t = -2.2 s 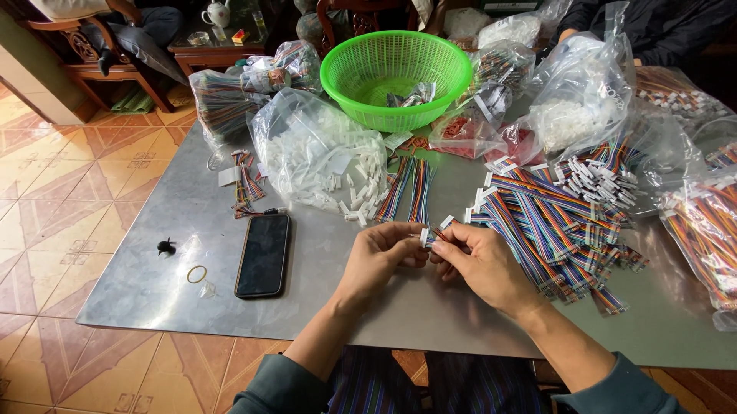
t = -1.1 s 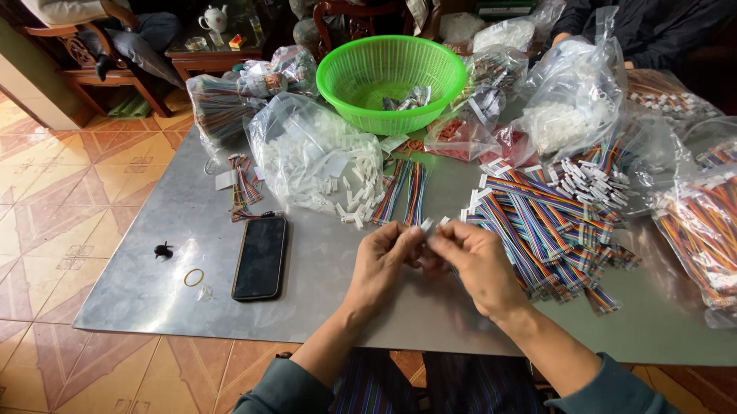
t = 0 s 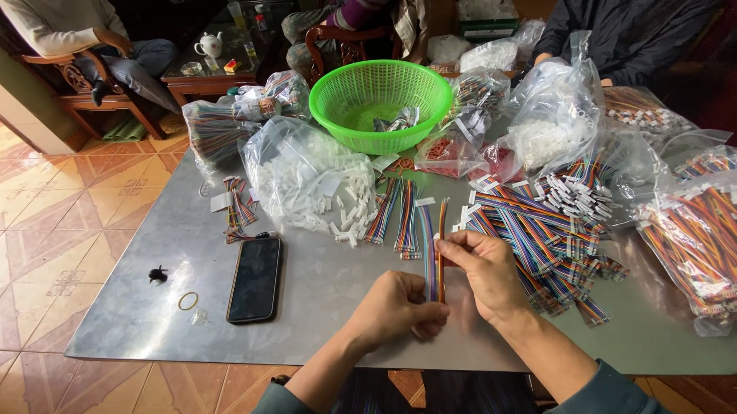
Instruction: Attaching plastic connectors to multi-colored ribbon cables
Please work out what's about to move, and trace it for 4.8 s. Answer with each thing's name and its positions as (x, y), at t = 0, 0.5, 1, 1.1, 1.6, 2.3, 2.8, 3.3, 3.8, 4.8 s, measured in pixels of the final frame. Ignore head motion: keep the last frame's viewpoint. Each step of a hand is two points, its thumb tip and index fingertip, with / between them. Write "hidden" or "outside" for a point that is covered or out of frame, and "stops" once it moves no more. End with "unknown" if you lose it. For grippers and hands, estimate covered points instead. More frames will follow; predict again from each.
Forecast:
multi-colored ribbon cable: (434, 259) (455, 301) (451, 305) (452, 305) (457, 302) (460, 304) (459, 305) (461, 309) (456, 303) (446, 286)
small white plastic connector: (425, 201) (411, 252) (411, 259) (407, 261) (400, 275) (411, 254) stops
left hand: (449, 310)/(441, 316) (442, 281)/(407, 288) (415, 254)/(413, 259) (417, 255)/(414, 253) (409, 273)/(413, 259) (407, 252)/(412, 248) (408, 251)/(413, 248) (419, 262)/(418, 249) (413, 263)/(414, 248) (414, 265)/(413, 252)
right hand: (439, 245)/(438, 244) (433, 249)/(434, 252) (419, 262)/(418, 266) (419, 261)/(417, 266) (431, 246)/(430, 251) (425, 252)/(426, 254) (424, 257)/(423, 259) (433, 258)/(432, 262) (431, 259)/(428, 265) (429, 258)/(422, 264)

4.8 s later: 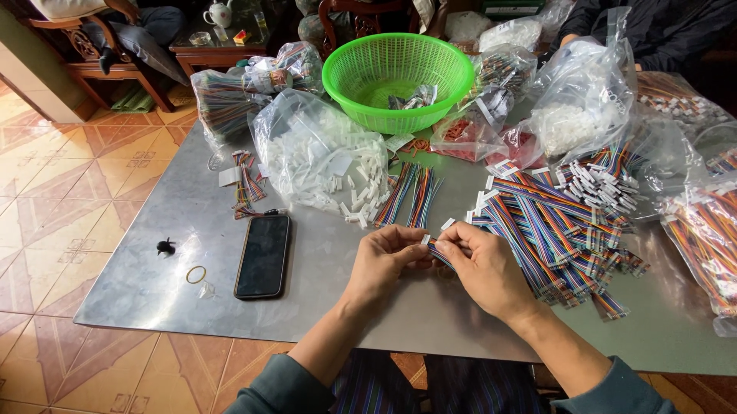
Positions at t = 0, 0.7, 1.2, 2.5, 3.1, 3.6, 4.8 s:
multi-colored ribbon cable: (459, 274) (457, 277) (463, 283) (467, 283) (468, 286) (521, 229) (539, 225)
multi-colored ribbon cable: hidden hidden hidden (419, 204) (413, 197) (430, 207) (449, 227)
small white plastic connector: (425, 240) (429, 242) (425, 238) (444, 224) (444, 224) (484, 181) (513, 178)
left hand: (427, 250)/(426, 237) (429, 251)/(427, 241) (424, 249)/(425, 239) (433, 247)/(407, 234) (404, 217)/(407, 218) (432, 252)/(428, 240) (439, 270)/(426, 221)
right hand: (443, 244)/(436, 250) (440, 246)/(437, 253) (438, 244)/(434, 251) (453, 249)/(459, 261) (458, 251)/(461, 264) (499, 207)/(502, 201) (430, 257)/(434, 258)

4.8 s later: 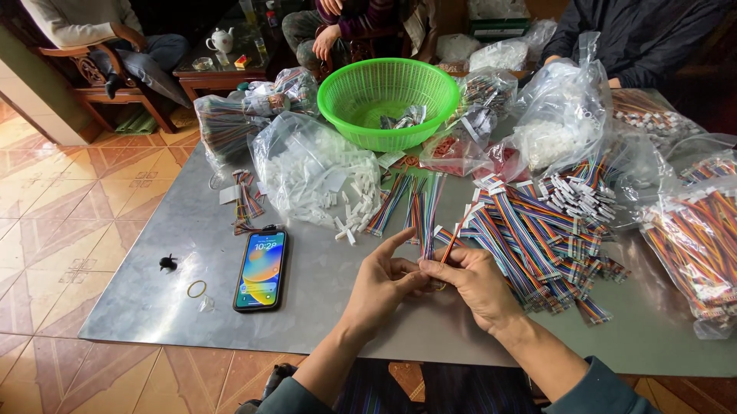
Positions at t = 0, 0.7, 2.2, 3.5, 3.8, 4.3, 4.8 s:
multi-colored ribbon cable: (435, 236) (455, 249) (443, 289) (464, 286) (464, 285) (458, 281) (457, 284)
small white plastic connector: hidden hidden hidden hidden (381, 238) (409, 242) (413, 244)
left hand: (427, 277)/(414, 231) (443, 292)/(428, 240) (427, 259)/(421, 266) (336, 231)/(327, 233) (385, 240)/(385, 231) (405, 239)/(411, 234) (407, 241)/(415, 233)
right hand: (418, 265)/(422, 266) (437, 252)/(444, 247) (416, 275)/(420, 277) (423, 255)/(425, 259) (429, 254)/(432, 259) (426, 253)/(427, 258) (425, 255)/(426, 260)

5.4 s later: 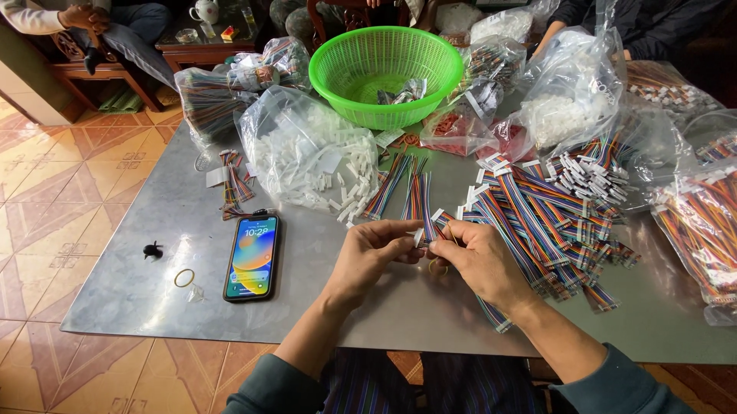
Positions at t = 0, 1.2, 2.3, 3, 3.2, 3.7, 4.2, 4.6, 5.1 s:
multi-colored ribbon cable: (468, 283) (469, 278) (449, 256) (449, 256) (450, 255) (446, 257) (452, 261) (430, 215) (434, 222)
small white plastic connector: (418, 236) (417, 237) (417, 237) (418, 236) (419, 236) (422, 233) (433, 222) (414, 161) (424, 167)
left hand: (414, 240)/(418, 223) (413, 243)/(417, 227) (415, 246)/(418, 230) (412, 244)/(416, 230) (415, 243)/(418, 229) (418, 233)/(425, 247) (427, 232)/(428, 238) (450, 269)/(447, 277) (450, 277)/(443, 284)
right hand: (429, 250)/(431, 263) (433, 247)/(431, 257) (426, 248)/(424, 257) (423, 253)/(423, 260) (425, 248)/(423, 256) (424, 243)/(420, 254) (427, 235)/(422, 245) (454, 217)/(437, 223) (437, 236)/(438, 237)

